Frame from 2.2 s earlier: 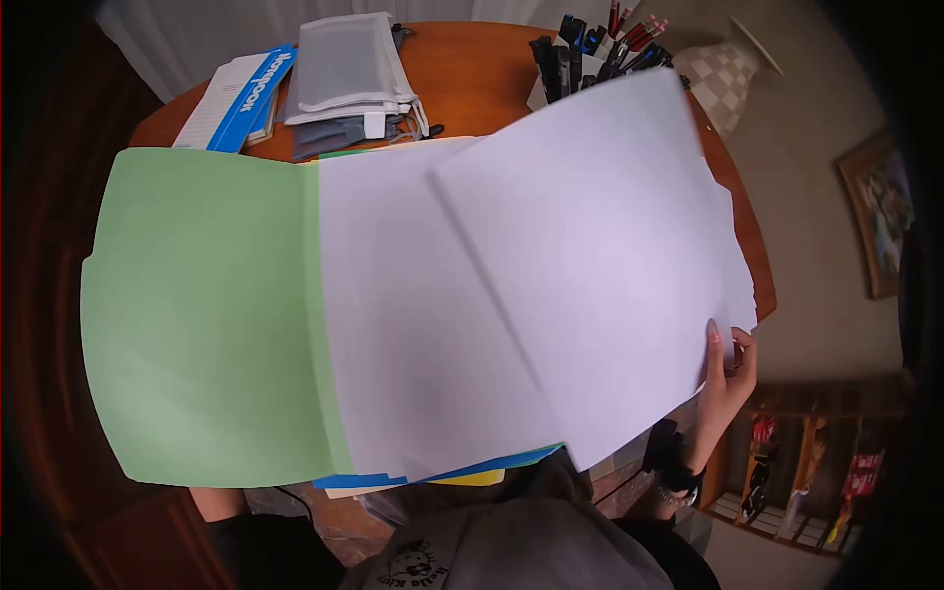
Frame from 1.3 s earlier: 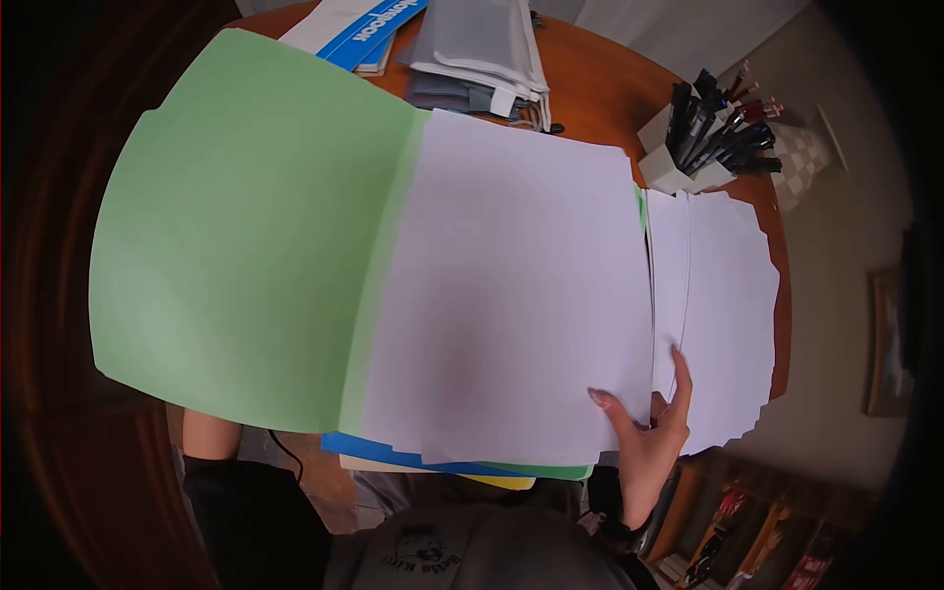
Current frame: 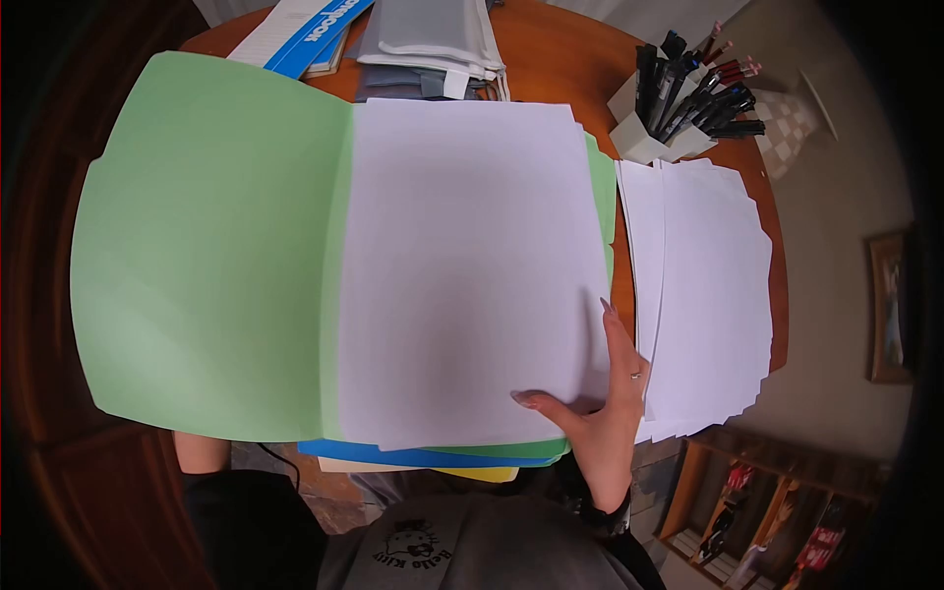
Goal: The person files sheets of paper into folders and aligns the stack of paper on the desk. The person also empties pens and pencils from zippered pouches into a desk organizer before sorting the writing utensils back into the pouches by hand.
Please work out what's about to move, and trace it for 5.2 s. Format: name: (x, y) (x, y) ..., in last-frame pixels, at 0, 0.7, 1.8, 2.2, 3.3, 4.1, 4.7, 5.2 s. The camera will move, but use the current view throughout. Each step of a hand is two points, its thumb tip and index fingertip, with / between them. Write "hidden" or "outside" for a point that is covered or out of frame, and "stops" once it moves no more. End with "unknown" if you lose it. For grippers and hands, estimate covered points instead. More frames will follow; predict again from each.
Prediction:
light green folder: (330, 277) (401, 287) (345, 284) (360, 276) (630, 256) hidden hidden hidden
stack of colored folders: (443, 459) (459, 473) (447, 472) (453, 473) (443, 323) (449, 101) (388, 270) (159, 270)
white paper sheets: (472, 273) (699, 280) (718, 293) hidden hidden hidden hidden hidden
white paper sheets: hidden (528, 302) (510, 265) (691, 269) hidden hidden hidden hidden
left hand: (212, 252)/(226, 205) (296, 240)/(303, 183) (341, 277)/(340, 205) (405, 272)/(405, 196) (373, 335)/(359, 294) (258, 428)/(180, 322) (253, 321)/(190, 241) (108, 291)/(101, 281)
right hand: (522, 403)/(605, 315) (750, 387)/(752, 378) (582, 397)/(637, 341) (740, 396)/(751, 383) (649, 363)/(629, 320) (770, 365)/(773, 228) (520, 308)/(512, 229) (560, 416)/(552, 297)

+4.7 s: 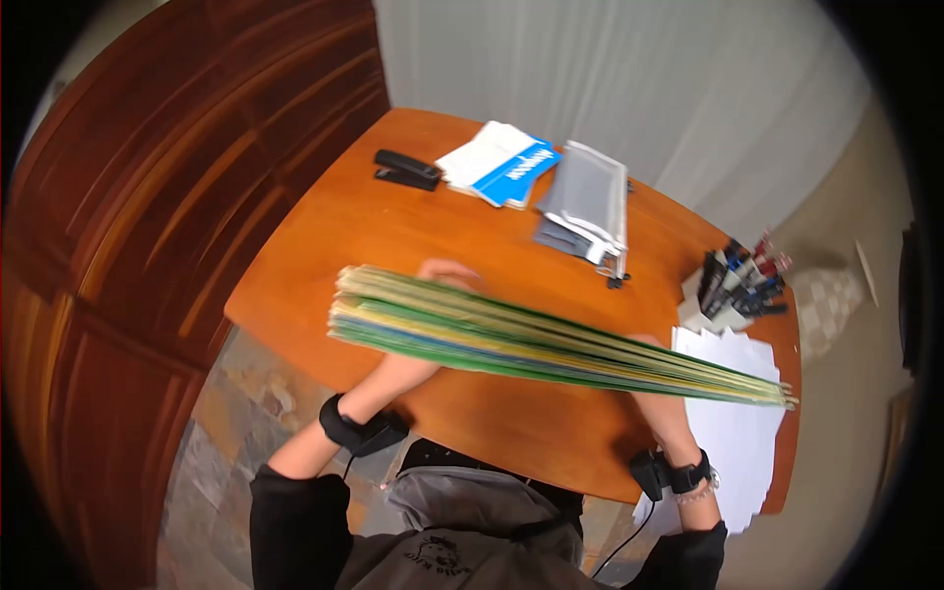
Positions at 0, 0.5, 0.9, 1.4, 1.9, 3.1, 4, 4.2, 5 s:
stack of colored folders: (538, 342) (354, 265) stops
stack of white paper: (730, 431) (730, 431) (730, 431) (697, 436) (713, 471) (700, 486) (778, 276) (723, 254) (695, 259)
left hand: (478, 329)/(467, 270) (314, 250)/(299, 238) (303, 251)/(283, 221) (680, 376)/(672, 369) (739, 398)/(729, 388) (748, 418)/(733, 380) (739, 292)/(729, 268) (684, 251)/(650, 199) (635, 279)/(612, 224)
right hand: (610, 375)/(616, 337) (621, 419)/(630, 364) (748, 446)/(756, 430) (763, 457)/(776, 472) (762, 501)/(743, 515) (735, 540)/(720, 531) (814, 395)/(821, 380) (781, 356)/(788, 330) (775, 343)/(775, 305)

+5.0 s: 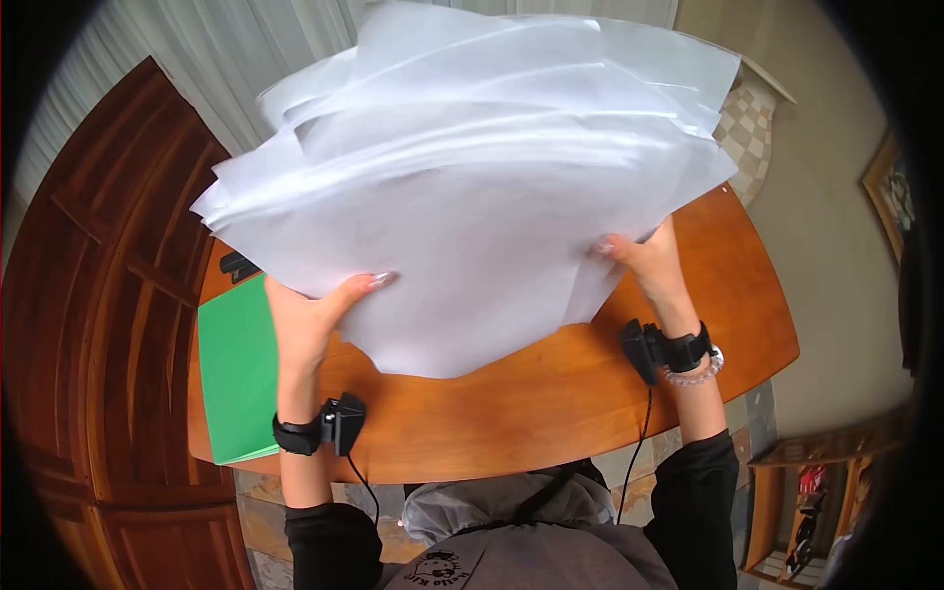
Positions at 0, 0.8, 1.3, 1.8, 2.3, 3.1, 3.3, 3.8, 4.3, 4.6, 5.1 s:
stack of white paper: (472, 199) (423, 183) (439, 293) (474, 345) (487, 325) (462, 286) (469, 315) (448, 275) (464, 310) (467, 333) (463, 351)
left hand: (375, 278)/(340, 239) (342, 218)/(304, 183) (314, 290)/(316, 282) (423, 374)/(409, 363) (326, 352)/(283, 311) (327, 331)/(281, 280) (365, 347)/(331, 302) (286, 311)/(240, 268) (342, 359)/(315, 315) (358, 332)/(326, 304) (351, 328)/(320, 296)
right hand: (597, 233)/(600, 183) (557, 192)/(567, 154) (635, 295)/(568, 295) (591, 321)/(574, 323) (603, 335)/(614, 306) (596, 286)/(600, 245) (580, 304)/(588, 255) (580, 298)/(584, 253) (588, 321)/(590, 259) (561, 303)/(570, 255) (551, 324)/(547, 297)

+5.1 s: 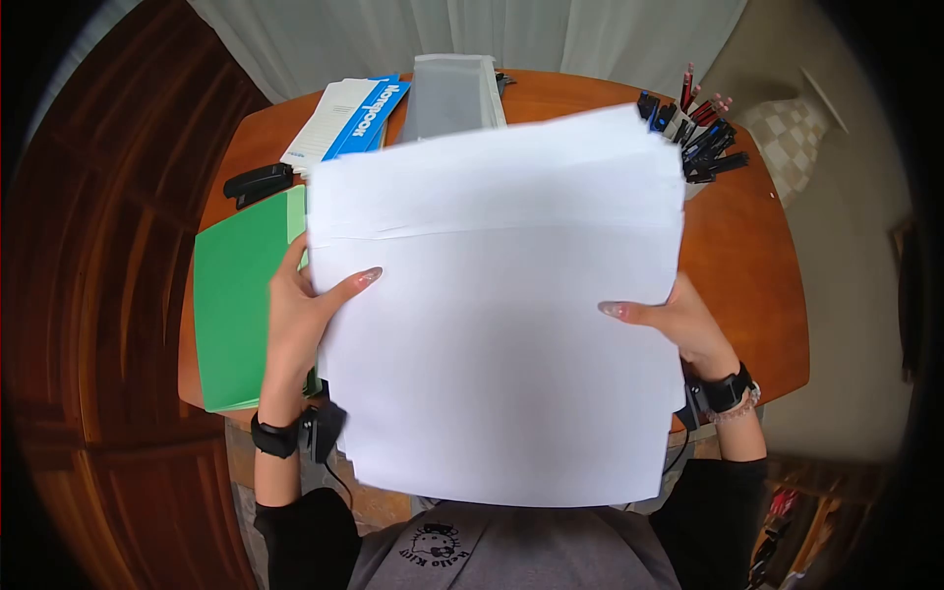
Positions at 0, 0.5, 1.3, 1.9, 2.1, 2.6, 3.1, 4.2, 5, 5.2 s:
stack of white paper: (499, 317) (487, 334) (488, 347) (542, 360) (609, 363) (744, 324) (743, 290) stops
white mesh zipper pouch: (453, 96) (453, 96) (453, 96) (453, 96) (453, 96) (453, 96) (453, 96) (471, 254) (515, 297) (516, 296)
black pen: hidden hidden hidden hidden hidden hidden hidden hidden (654, 197) (603, 214)
left hand: (376, 281)/(339, 237) (466, 487)/(500, 397) (495, 465)/(484, 369) (507, 468)/(534, 391) (548, 463)/(570, 389) (557, 458)/(568, 385) (459, 253)/(482, 232) (424, 212)/(431, 196) (474, 239)/(491, 234) (473, 237)/(491, 231)
right hand: (613, 310)/(607, 275) (506, 243)/(533, 198) (493, 280)/(529, 235) (612, 344)/(611, 286) (681, 368)/(677, 320) (781, 335)/(788, 311) (790, 223)/(799, 205) (566, 230)/(584, 225) (679, 179)/(710, 164) (632, 190)/(661, 161)

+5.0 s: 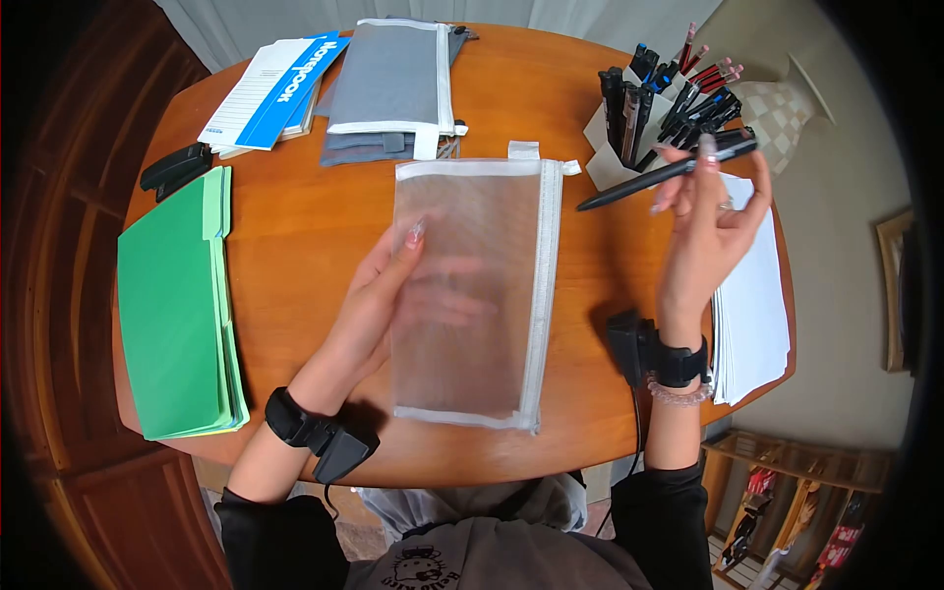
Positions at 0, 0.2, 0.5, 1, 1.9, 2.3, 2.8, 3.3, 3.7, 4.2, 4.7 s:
black pen: (667, 174) (596, 193) (450, 291) (411, 328) (407, 331) (402, 328) stops
black pen: hidden hidden hidden (641, 149) (591, 197) (427, 314) (422, 316) (421, 316) (414, 321) stops
black pen: hidden hidden hidden hidden hidden hidden hidden hidden (656, 147) (714, 164) (612, 191)
left hand: (411, 229)/(439, 216) (409, 226)/(438, 213) (407, 226)/(439, 213) (409, 229)/(439, 214) (409, 231)/(438, 215) (398, 222)/(422, 205) (393, 225)/(427, 203) (397, 223)/(431, 202) (396, 224)/(429, 208) (395, 222)/(431, 208) (386, 221)/(431, 212)
right hand: (707, 155)/(740, 140) (642, 163)/(678, 128) (544, 205)/(510, 210) (639, 154)/(649, 144) (612, 166)/(657, 129) (531, 224)/(503, 219) (622, 167)/(636, 136) (626, 161)/(646, 144) (644, 156)/(665, 146) (786, 207)/(805, 198) (663, 159)/(676, 148)

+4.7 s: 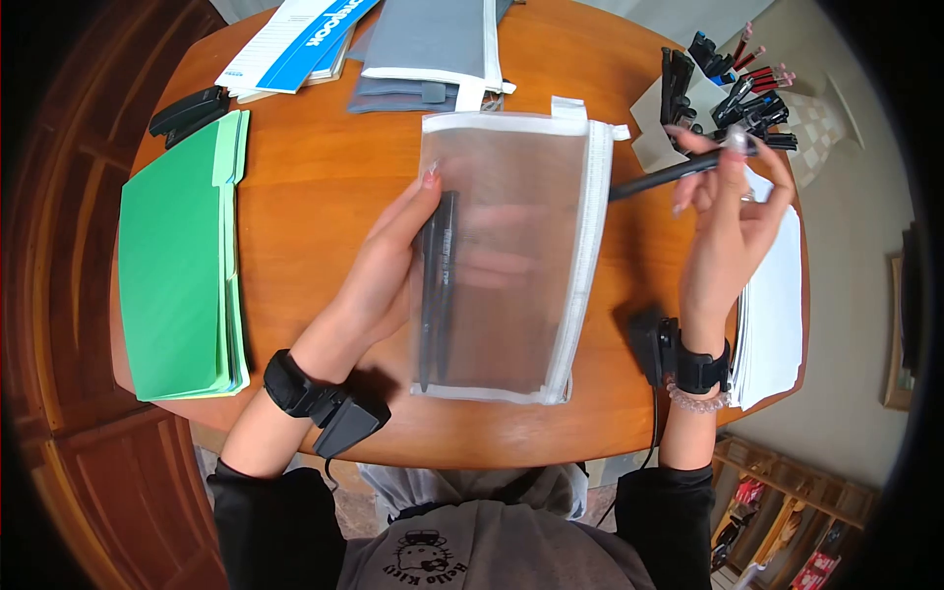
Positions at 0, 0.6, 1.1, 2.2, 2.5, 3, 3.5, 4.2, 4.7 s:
black pen: (676, 173) (650, 175) (462, 295) (460, 291) (461, 292) hidden hidden hidden hidden
clear pen with black grip: hidden hidden hidden (678, 174) (591, 208) (478, 273) (485, 278) (495, 268) (496, 269)
black pen: hidden hidden hidden hidden hidden hidden (697, 135) (752, 180) (546, 252)
left hand: (427, 172)/(474, 169) (416, 165)/(479, 158) (493, 241)/(484, 163) (488, 236)/(473, 155) (492, 238)/(476, 151) (488, 237)/(471, 151) (496, 250)/(477, 159) (498, 255)/(476, 146) (498, 257)/(481, 151)
right hand: (733, 149)/(743, 141) (722, 143)/(722, 139) (640, 163)/(578, 185) (734, 145)/(751, 119) (667, 151)/(677, 115) (582, 237)/(555, 145) (681, 144)/(696, 122) (829, 192)/(827, 178) (602, 178)/(596, 165)

